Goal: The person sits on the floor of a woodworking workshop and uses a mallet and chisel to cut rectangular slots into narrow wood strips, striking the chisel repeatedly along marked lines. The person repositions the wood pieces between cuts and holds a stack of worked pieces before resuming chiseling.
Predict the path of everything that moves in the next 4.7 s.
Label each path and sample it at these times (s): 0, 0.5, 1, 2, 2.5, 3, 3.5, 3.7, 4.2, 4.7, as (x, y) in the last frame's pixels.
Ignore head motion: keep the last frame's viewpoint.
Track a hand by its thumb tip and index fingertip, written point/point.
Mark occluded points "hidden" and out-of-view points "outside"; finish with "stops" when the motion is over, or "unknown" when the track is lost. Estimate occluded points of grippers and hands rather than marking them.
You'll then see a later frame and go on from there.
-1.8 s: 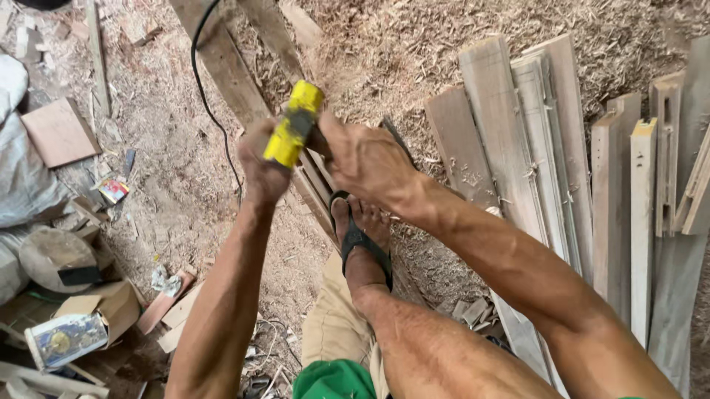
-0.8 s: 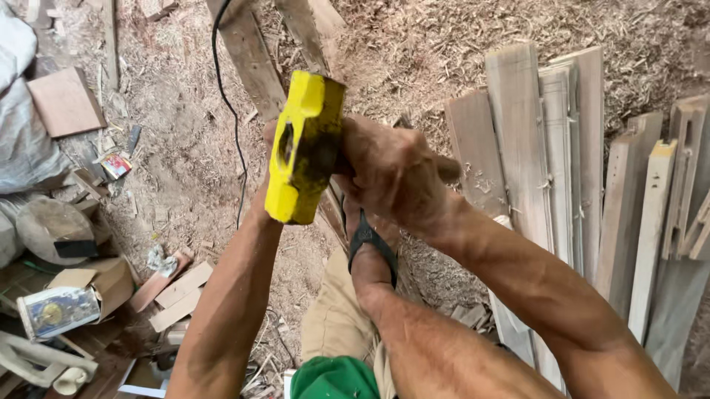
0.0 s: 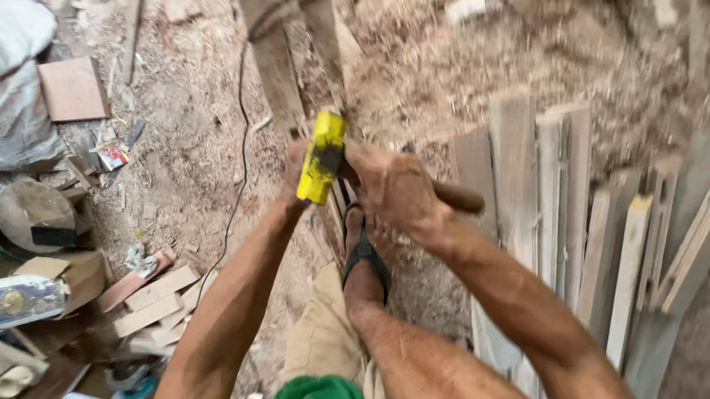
yellow-headed hammer with wooden handle: (326, 158) (421, 131) (402, 131) (355, 84) (366, 103) (333, 116) (332, 134) (359, 110) (344, 135) (341, 147)
wide-bladed chisel with dark handle: hidden (262, 88) (283, 118) (282, 107) (281, 102) (286, 113) (291, 123) (292, 128) hidden hidden
left hand: (336, 145)/(340, 147) (319, 83)/(293, 68) (339, 88)/(333, 93) (353, 86)/(349, 80) (329, 75)/(321, 90) (363, 114)/(349, 85) (359, 131)/(358, 127) (344, 101)/(339, 111) (358, 139)/(352, 128) (348, 159)/(343, 157)
right hand: (362, 161)/(348, 141) (395, 155)/(412, 124) (376, 152)/(396, 129) (368, 98)/(371, 69) (382, 132)/(388, 118) (366, 135)/(360, 110) (369, 157)/(362, 140) (377, 142)/(384, 126) (366, 146)/(372, 139) (374, 166)/(366, 152)

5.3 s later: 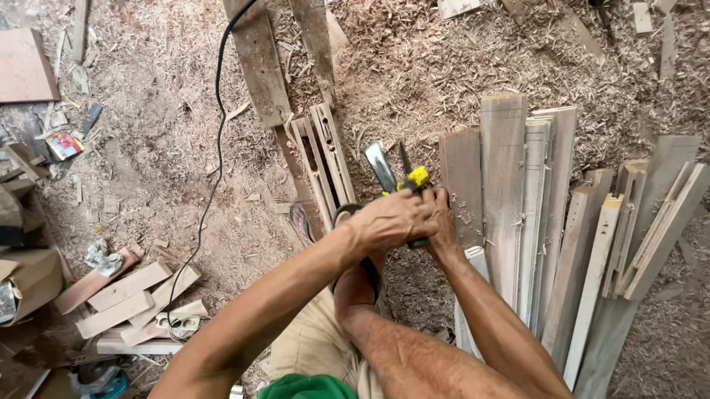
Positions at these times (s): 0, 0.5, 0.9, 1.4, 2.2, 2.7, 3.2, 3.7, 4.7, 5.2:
yellow-headed hammer with wooden handle: (415, 181) (479, 179) (445, 173) (468, 181) (358, 200) (315, 187) (388, 143) (367, 111) (336, 107) (393, 79)
wide-bladed chisel with dark handle: (392, 191) (395, 220) stops
narrow chisel with dark wood-capped handle: (407, 172) (462, 218) (337, 236) (257, 150) hidden hidden (296, 185) (290, 134) (279, 43) (262, 18)
left hand: (415, 227)/(425, 226) (448, 259)/(452, 246) (385, 208)/(369, 196) (296, 129)/(297, 149) (354, 157)/(334, 159) (335, 162)/(330, 159) (322, 134)/(316, 155) (335, 109)/(334, 118) (305, 31)/(302, 58) (291, 15)/(291, 42)
right hand: (410, 208)/(421, 194) (460, 211)/(465, 202) (421, 218)/(423, 209) (432, 227)/(436, 211) (366, 216)/(380, 186) (353, 199)/(344, 173) (396, 179)/(404, 160) (389, 151)/(405, 122) (371, 151)/(368, 138) (397, 123)/(403, 99)

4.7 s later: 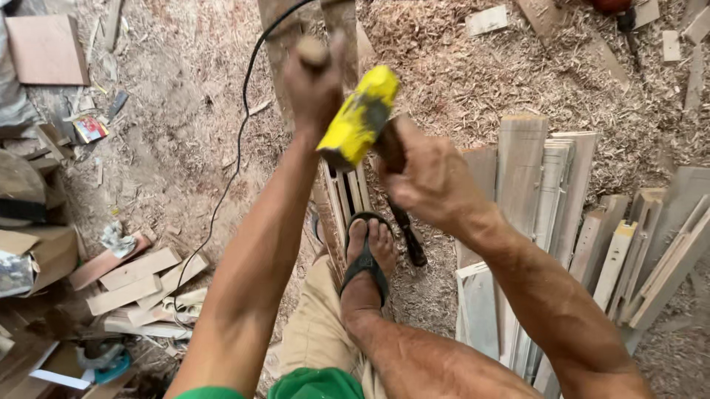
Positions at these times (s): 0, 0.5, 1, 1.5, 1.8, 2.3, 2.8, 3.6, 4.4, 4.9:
yellow-headed hammer with wooden handle: (362, 120) (420, 98) (428, 117) (457, 114) (357, 112) (327, 106) (331, 112) (289, 38) (291, 24) (353, 78)
narrow chisel with dark wood-capped handle: (313, 55) (301, 37) (300, 49) (335, 127) (324, 107) (307, 76) (292, 47) (315, 79) (310, 64) (307, 55)
left hand: (336, 41)/(331, 66) (323, 24)/(321, 50) (327, 25)/(324, 51) (367, 105)/(355, 118) (366, 109)/(358, 96) (351, 104)/(356, 105) (328, 34)/(326, 50) (340, 90)/(338, 85) (327, 42)/(324, 48) (335, 58)/(331, 76)
right hand: (392, 165)/(390, 152) (420, 141)/(428, 118) (422, 158)/(426, 130) (407, 161)/(444, 101) (410, 158)/(405, 136) (386, 151)/(383, 131) (380, 162)/(377, 142) (354, 65)/(352, 45) (341, 38)/(332, 18) (388, 112)/(385, 104)

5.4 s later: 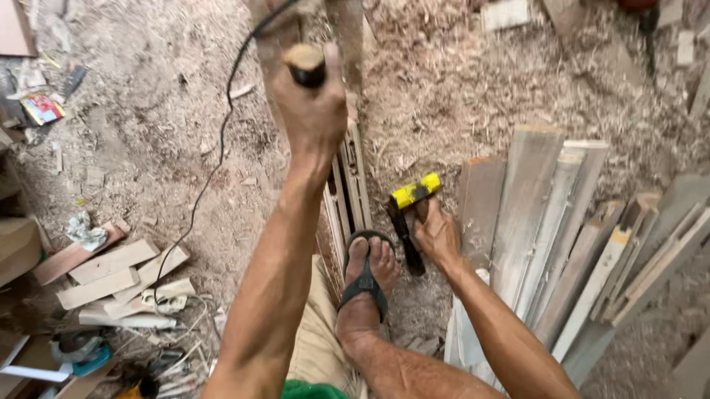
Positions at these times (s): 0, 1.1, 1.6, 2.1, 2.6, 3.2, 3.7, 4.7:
yellow-headed hammer with wooden handle: (417, 193) (415, 187) (495, 171) (405, 275) (346, 174) (326, 154) (429, 129) (377, 5)
narrow chisel with dark wood-capped handle: (307, 69) (244, 166) (285, 154) (298, 137) (307, 126) (305, 88) (304, 54) (299, 42)
left hand: (331, 36)/(331, 56) (279, 121)/(284, 133) (331, 123)/(329, 138) (359, 130)/(350, 140) (352, 102)/(343, 115) (365, 114)/(355, 129) (346, 31)/(334, 52) (327, 45)/(323, 69)
right hand: (417, 212)/(427, 197) (405, 204)/(419, 196) (456, 211)/(480, 180) (468, 285)/(502, 264) (457, 217)/(480, 199) (387, 197)/(374, 155) (447, 178)/(456, 160) outside

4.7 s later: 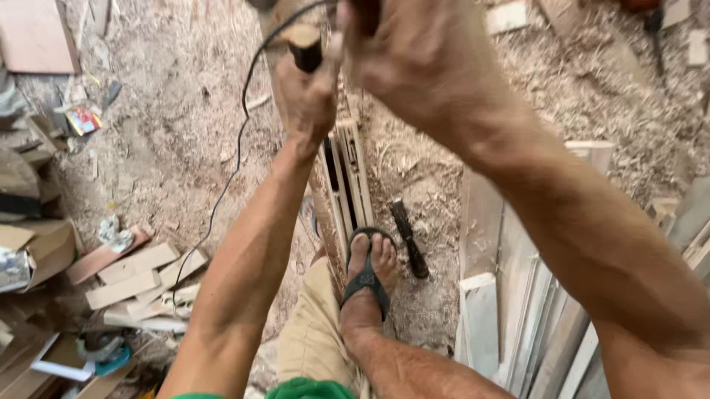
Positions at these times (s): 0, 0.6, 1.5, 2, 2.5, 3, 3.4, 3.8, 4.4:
yellow-headed hammer with wooden handle: (364, 13) (302, 32) (428, 167) (424, 188) (430, 178) (463, 216) (370, 253) (384, 301) (350, 240)
narrow chisel with dark wood-capped handle: (306, 53) (312, 78) (304, 45) (236, 78) (261, 174) (315, 163) (328, 182) (339, 198) hidden
left hand: (332, 56)/(329, 77) (338, 57)/(337, 78) (332, 39)/(328, 65) (277, 64)/(274, 89) (298, 141)/(298, 146) (356, 140)/(347, 157) (371, 190)/(353, 190) (371, 180)/(357, 183) (365, 178)/(350, 186)
right hand: (336, 3)/outside (353, 67)/(344, 51) (425, 196)/(434, 179) (424, 209)/(432, 194) (425, 209)/(432, 195) (446, 242)/(469, 224) (386, 260)/(410, 246) (373, 271)/(394, 262) (384, 249)/(395, 245)

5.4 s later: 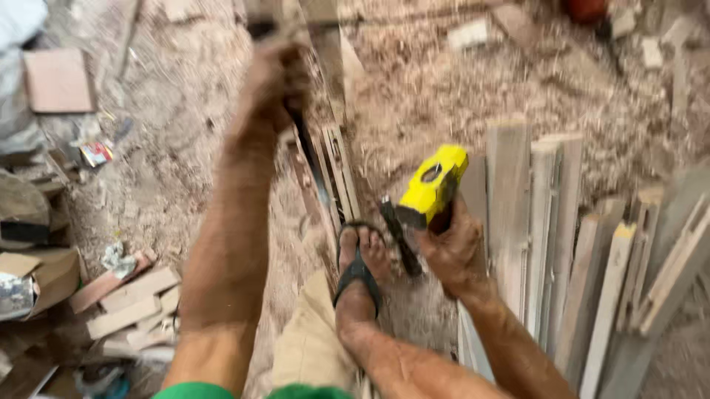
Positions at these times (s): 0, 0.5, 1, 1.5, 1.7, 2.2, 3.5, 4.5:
yellow-headed hammer with wooden handle: (434, 188) (457, 194) (451, 211) (441, 219) (423, 204) (340, 158) (414, 206) (430, 180)
narrow chisel with dark wood-capped handle: (291, 105) (235, 125) (271, 115) (298, 118) (319, 125) hidden (305, 118) (248, 126)
left hand: (292, 36)/(289, 61) (263, 102)/(257, 103) (296, 95)/(295, 102) (329, 107)/(324, 114) (350, 108)/(339, 116) (355, 136)/(349, 131) (309, 27)/(309, 51) (285, 112)/(278, 107)
right hand: (413, 212)/(428, 191) (432, 221)/(444, 198) (416, 240)/(437, 208) (402, 246)/(436, 203) (407, 230)/(433, 200) (391, 185)/(383, 167) (411, 240)/(422, 228) (416, 213)/(429, 206)

